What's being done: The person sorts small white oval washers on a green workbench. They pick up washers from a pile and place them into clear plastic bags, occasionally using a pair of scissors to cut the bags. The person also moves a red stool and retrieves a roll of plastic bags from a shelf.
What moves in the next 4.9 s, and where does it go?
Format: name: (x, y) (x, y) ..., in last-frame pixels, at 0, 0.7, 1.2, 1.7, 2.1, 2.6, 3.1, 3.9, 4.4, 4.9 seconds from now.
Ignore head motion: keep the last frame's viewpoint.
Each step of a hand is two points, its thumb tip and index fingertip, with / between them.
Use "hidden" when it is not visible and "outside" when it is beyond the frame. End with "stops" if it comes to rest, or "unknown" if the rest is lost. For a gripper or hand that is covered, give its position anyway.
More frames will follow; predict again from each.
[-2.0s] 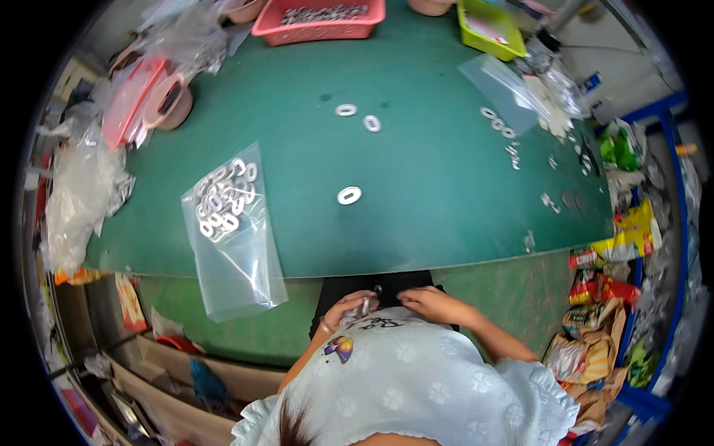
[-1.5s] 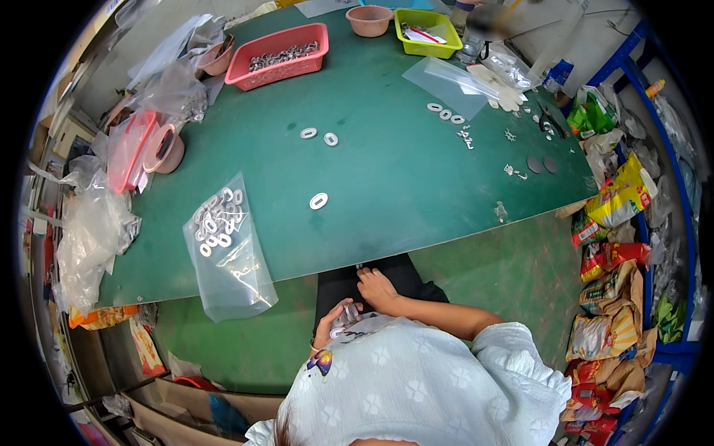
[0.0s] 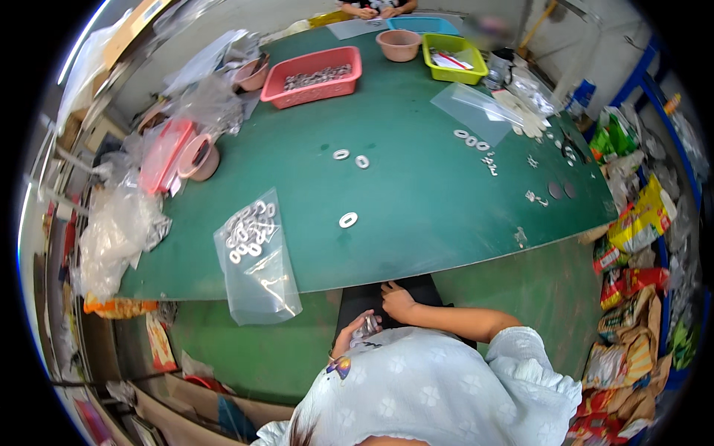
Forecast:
handful of white oval washers: (367, 328) (365, 328) (357, 330) (282, 339) (286, 330) (265, 306) (252, 257) hidden hidden hidden
small stack of white oval washers: hidden hidden (394, 304) (302, 317) (294, 273) (298, 317) (258, 240) hidden hidden hidden
white oval washer: (348, 220) (348, 220) (348, 220) (348, 220) (348, 220) (348, 220) (348, 220) (348, 220) (347, 219) (405, 295)
three white oval washers: (472, 140) (472, 140) (472, 140) (472, 140) (472, 140) (472, 140) (472, 140) (470, 140) (451, 176) (423, 225)
left hand: (360, 318)/(370, 311) (362, 319)/(371, 310) (354, 316)/(364, 307) (265, 328)/(267, 315) (270, 320)/(273, 305) (251, 293)/(250, 273) (234, 249)/(235, 241) (275, 288)/(260, 281) (351, 227)/(344, 213) (399, 288)/(412, 291)
right hand: (390, 310)/(392, 305) (389, 307)/(392, 302) (396, 301)/(394, 304) (297, 315)/(287, 305) (293, 276)/(299, 246) (297, 312)/(278, 292) (261, 272)/(262, 235) (459, 152)/(479, 142) (436, 154)/(443, 139) (417, 252)/(413, 231)

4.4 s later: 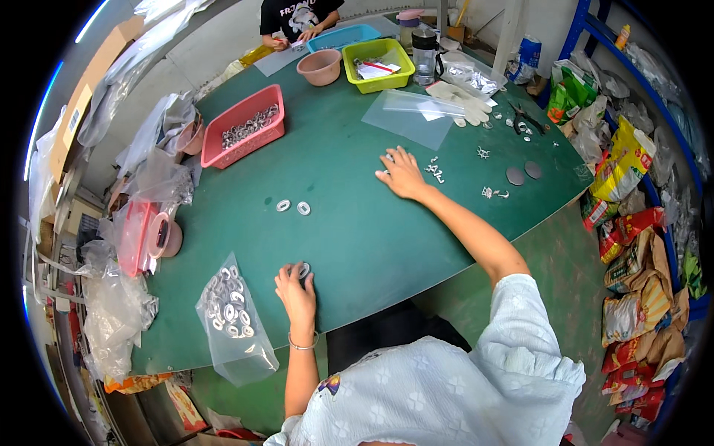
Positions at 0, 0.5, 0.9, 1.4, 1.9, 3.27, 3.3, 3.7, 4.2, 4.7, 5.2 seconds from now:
clear plastic bag of oval washers: (234, 319) (234, 319) (234, 319) (234, 319) (234, 319) (222, 325) (220, 326) (186, 352) (175, 432) outside outside
white oval washer: (303, 270) (372, 334) hidden hidden hidden hidden hidden hidden hidden hidden hidden
three white oval washers: (395, 198) (373, 260) hidden hidden hidden hidden hidden hidden hidden hidden hidden
pair of white oval washers: (293, 206) (293, 206) (293, 206) (324, 261) (363, 322) hidden hidden hidden hidden hidden hidden
left hand: (310, 276)/(300, 265) (366, 327)/(380, 326) (386, 322)/(393, 313) (377, 316)/(389, 316) (368, 318)/(386, 312) (217, 365)/(224, 369) (211, 364)/(219, 368) (153, 390)/(164, 393) outside unknown
right hand: (379, 176)/(383, 157) (377, 286)/(369, 266) (385, 353)/(368, 337) (288, 223)/(279, 199) (379, 347)/(359, 323) (214, 308)/(220, 308) (208, 304)/(214, 304) (132, 310)/(145, 316) (152, 408)/(162, 408) outside outside

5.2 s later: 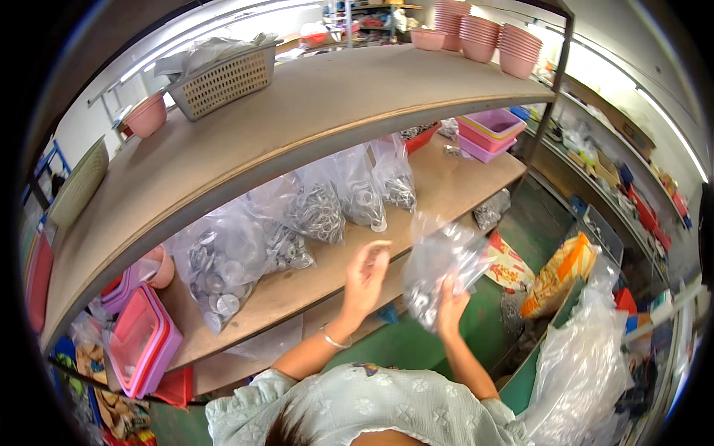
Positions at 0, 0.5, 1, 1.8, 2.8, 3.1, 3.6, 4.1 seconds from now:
clear plastic bag of oval washers: (443, 268) (422, 159) hidden hidden hidden hidden hidden hidden
left hand: (385, 254)/(390, 248) (319, 330)/(317, 325) (272, 373)/(272, 364) outside outside outside outside outside
right hand: (449, 277)/(439, 283) (428, 164)/(429, 164) (305, 283)/(310, 259) outside outside outside outside outside

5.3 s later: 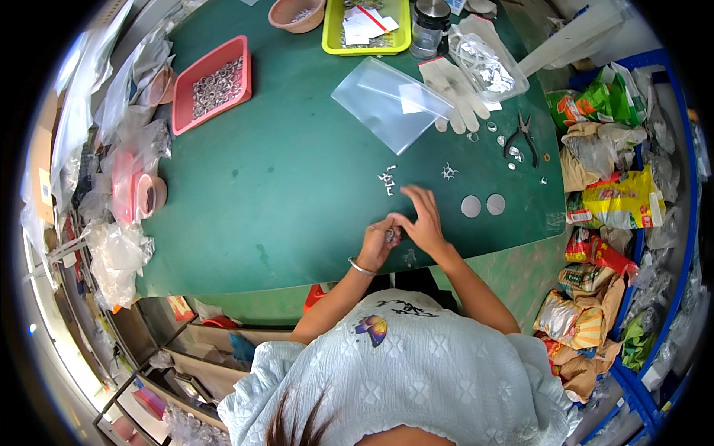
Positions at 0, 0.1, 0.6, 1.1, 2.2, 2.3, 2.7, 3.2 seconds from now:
bunch of small metal clips: (389, 235) (385, 237) (375, 239) (371, 187) hidden hidden hidden hidden
bunch of small white metal brackets: (387, 181) (387, 181) (388, 176) (406, 181) (239, 86) hidden hidden hidden
left hand: (389, 215)/(399, 220) (387, 217)/(397, 225) (377, 221)/(386, 223) (384, 187)/(377, 181) (202, 109)/(212, 112) (200, 112)/(209, 115) (340, 231)/(348, 225) (394, 236)/(402, 231)
right hand: (394, 215)/(401, 194) (387, 198)/(393, 173) (392, 176)/(395, 174) (408, 179)/(410, 175) (242, 78)/(240, 82) (237, 67)/(246, 58) (422, 192)/(427, 182) (442, 180)/(449, 176)

